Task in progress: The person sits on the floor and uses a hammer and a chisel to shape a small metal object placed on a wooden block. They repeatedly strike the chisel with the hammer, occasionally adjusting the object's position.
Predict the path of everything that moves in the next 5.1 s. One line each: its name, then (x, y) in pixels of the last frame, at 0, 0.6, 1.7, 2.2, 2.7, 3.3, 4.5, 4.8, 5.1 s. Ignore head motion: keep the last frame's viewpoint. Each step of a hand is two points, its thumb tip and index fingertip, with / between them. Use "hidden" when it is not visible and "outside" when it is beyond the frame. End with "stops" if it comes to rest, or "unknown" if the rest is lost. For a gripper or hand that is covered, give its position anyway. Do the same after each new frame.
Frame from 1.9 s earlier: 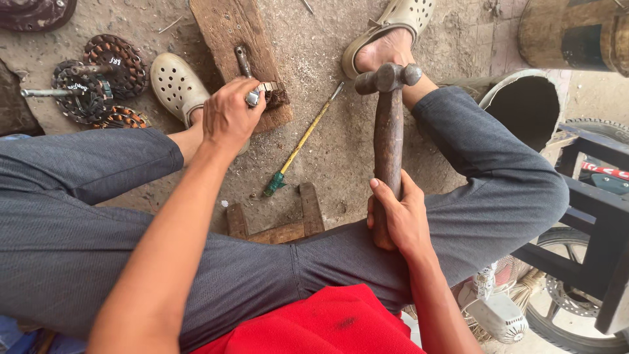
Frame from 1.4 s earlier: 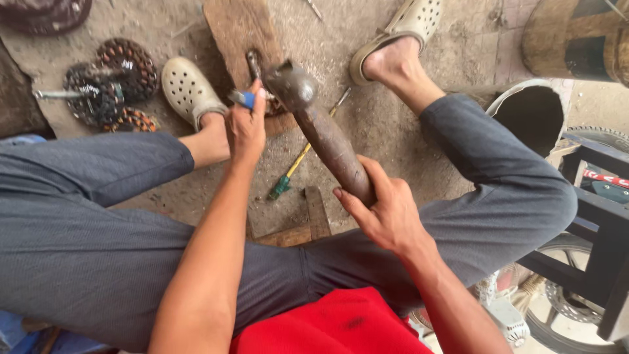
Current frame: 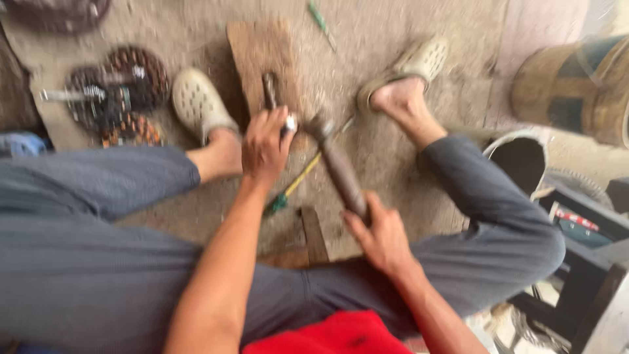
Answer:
ball-peen hammer: (337, 165) (366, 130) (346, 152) (346, 152) (346, 152) (341, 142) (320, 185) (326, 186) (359, 171)
blue-handled chisel: (289, 125) (215, 92) (299, 139) hidden hidden (285, 148) hidden hidden (277, 138)
rusty motor stator with shaft: (276, 106) (280, 124) (284, 114) (289, 113) (289, 110) (292, 110) (286, 121) stops
left hand: (292, 128)/(284, 108) (237, 81)/(239, 83) (259, 142)/(258, 106) (285, 139)/(268, 104) (295, 135)/(284, 108) (289, 140)/(286, 108) (288, 130)/(283, 109) (288, 133)/(283, 107) (290, 130)/(276, 108)
right hand: (342, 209)/(355, 191) (360, 171)/(377, 157) (302, 157)/(303, 138) (289, 154)/(289, 147) (260, 164)/(282, 112) (338, 160)/(352, 162) (361, 237)/(367, 217) (356, 239)/(364, 218) (374, 232)/(383, 216)

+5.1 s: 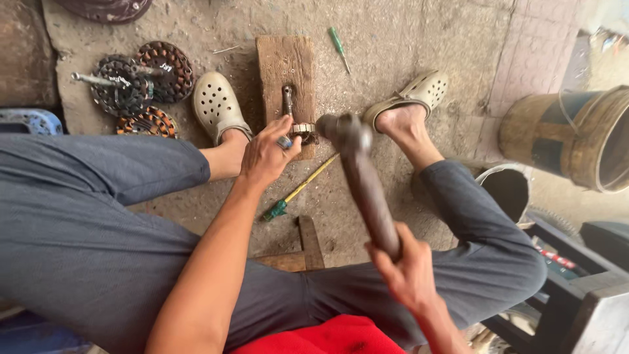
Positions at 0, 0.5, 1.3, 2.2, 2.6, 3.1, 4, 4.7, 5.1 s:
ball-peen hammer: (364, 185) (354, 140) (338, 141) stops
blue-handled chisel: (284, 144) (240, 121) (325, 190) (300, 146) (307, 148) (380, 210) (311, 165) (310, 159) (322, 152)
left hand: (299, 138)/(287, 116) (253, 110)/(255, 127) (259, 171)/(246, 154) (269, 137)/(273, 118) (273, 144)/(277, 119) (284, 137)/(284, 124) (286, 135)/(294, 109) (280, 130)/(295, 115) (287, 137)/(293, 114)
right hand: (372, 244)/(382, 230) (361, 178)/(370, 167) (334, 193)/(335, 194) (304, 156)/(309, 159) (312, 147)/(310, 155) (382, 214)/(379, 218) (317, 175)/(313, 171) (312, 167)/(307, 165) (323, 160)/(325, 148)

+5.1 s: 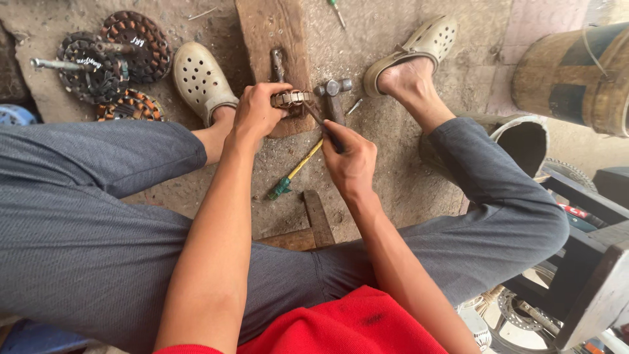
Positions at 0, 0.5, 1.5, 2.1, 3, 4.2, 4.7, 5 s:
ball-peen hammer: (335, 110) (335, 110) (335, 110) (335, 110) (379, 103) (408, 183) (347, 193) (374, 183)
blue-handled chisel: (323, 125) (313, 114) hidden (297, 112) (294, 100) (301, 109) (303, 118) (305, 125)
rusty motor stator with shaft: (290, 99) (293, 97) (296, 99) (293, 79) (305, 93) (301, 101) (285, 108) (293, 102)
left hand: (285, 112)/(289, 86) (280, 110)/(280, 83) (278, 116)/(284, 88) (280, 109)/(280, 110) (284, 109)/(302, 90) (295, 113)/(293, 102) (284, 123)/(288, 116) (294, 127)/(299, 115)
right hand: (326, 133)/(327, 120) (318, 138)/(312, 124) (315, 128)/(302, 115) (314, 117)/(308, 90) (375, 140)/(366, 154) (385, 238)/(380, 237) (365, 241)/(366, 243) (371, 245)/(370, 245)

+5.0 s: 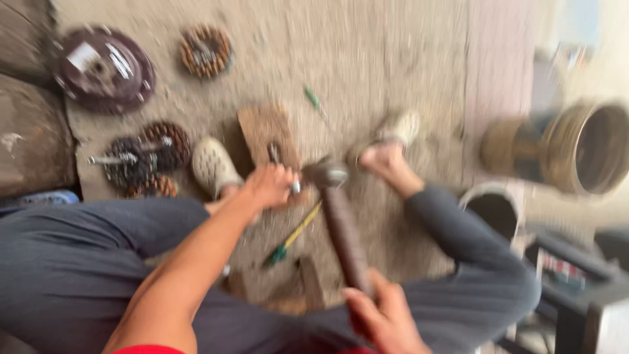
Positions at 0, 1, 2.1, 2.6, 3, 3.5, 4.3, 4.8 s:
ball-peen hammer: (344, 234) (335, 242) (321, 243) (399, 233) (379, 222) (389, 217) (365, 215) (371, 202)
blue-handled chisel: (295, 186) (291, 182) hidden (291, 165) (285, 148) (279, 147) (302, 158) (303, 161)
rusty motor stator with shaft: (282, 167) (280, 164) (282, 168) (302, 162) (299, 160) (299, 160) (299, 155) (286, 146)
left hand: (286, 188)/(290, 177) (280, 190)/(281, 180) (277, 182)/(291, 172) (301, 179)/(300, 155) (294, 137)/(283, 142) (291, 144)/(275, 143) (309, 154)/(300, 151) (301, 170)/(298, 147)
right hand: (341, 290)/(343, 292) (334, 295)/(337, 292) (328, 277)/(328, 279) (395, 265)/(383, 273) (379, 265)/(374, 274) (389, 251)/(377, 259) (370, 261)/(370, 263) (365, 267)/(353, 261)

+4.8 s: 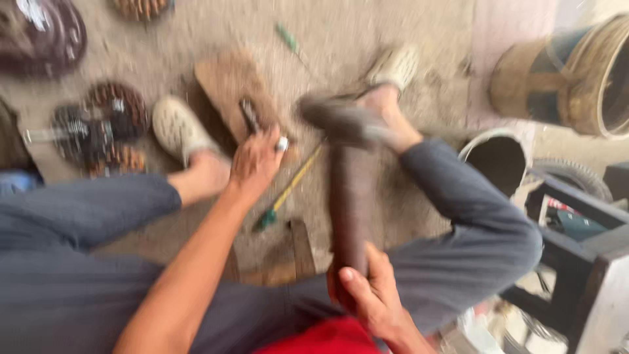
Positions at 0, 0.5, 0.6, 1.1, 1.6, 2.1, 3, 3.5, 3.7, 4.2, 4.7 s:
ball-peen hammer: (349, 197) (318, 221) (350, 222) (391, 200) (392, 171) (330, 165) (315, 146) stops
blue-handled chisel: (282, 144) (286, 153) (287, 155) (264, 135) (212, 99) (303, 201) (297, 152) (293, 167) (294, 155) (274, 150) (293, 175)
rusty motor stator with shaft: (260, 130) (256, 140) (259, 135) (270, 147) (270, 147) (270, 147) (272, 139) (272, 141) (273, 144) stops
left hand: (281, 154)/(275, 129) (285, 164)/(282, 137) (286, 159)/(279, 139) (275, 143)/(269, 142) (223, 97)/(227, 106) (288, 205)/(283, 210) (253, 150)/(255, 138) (257, 152)/(259, 140) stops
right hand: (345, 267)/(334, 259) (331, 268)/(330, 272) (335, 279)/(334, 279) (388, 248)/(373, 244) (388, 196)/(384, 209) (335, 180)/(342, 176) (305, 150)/(305, 147) (296, 172)/(300, 159) (299, 166)/(299, 151) (284, 151)/(294, 162) (300, 173)/(296, 177)

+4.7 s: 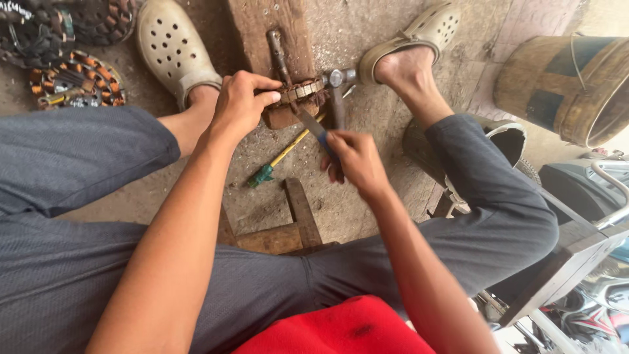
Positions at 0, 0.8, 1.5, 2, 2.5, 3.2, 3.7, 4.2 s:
ball-peen hammer: (338, 108) (338, 108) (338, 108) (338, 108) (338, 108) (338, 108) (340, 115) (349, 121)
blue-handled chisel: (321, 136) (311, 132) (316, 115) hidden hidden hidden (289, 115) (293, 120)
rusty motor stator with shaft: (299, 91) (296, 90) (294, 92) (293, 90) (292, 93) (290, 79) (304, 89) (302, 94)
left hand: (277, 95)/(277, 81) (271, 97)/(274, 82) (271, 98)/(273, 83) (272, 98)/(274, 84) (273, 97)/(273, 83) (299, 107)/(300, 94) (294, 110)/(301, 87) (290, 112)/(309, 89)
right hand: (331, 136)/(322, 138) (320, 140)/(313, 134) (327, 131)/(321, 116) (309, 116)/(315, 114) (316, 113)/(320, 116) (310, 119)/(306, 99) (336, 108)/(350, 101) (344, 128)/(347, 133)

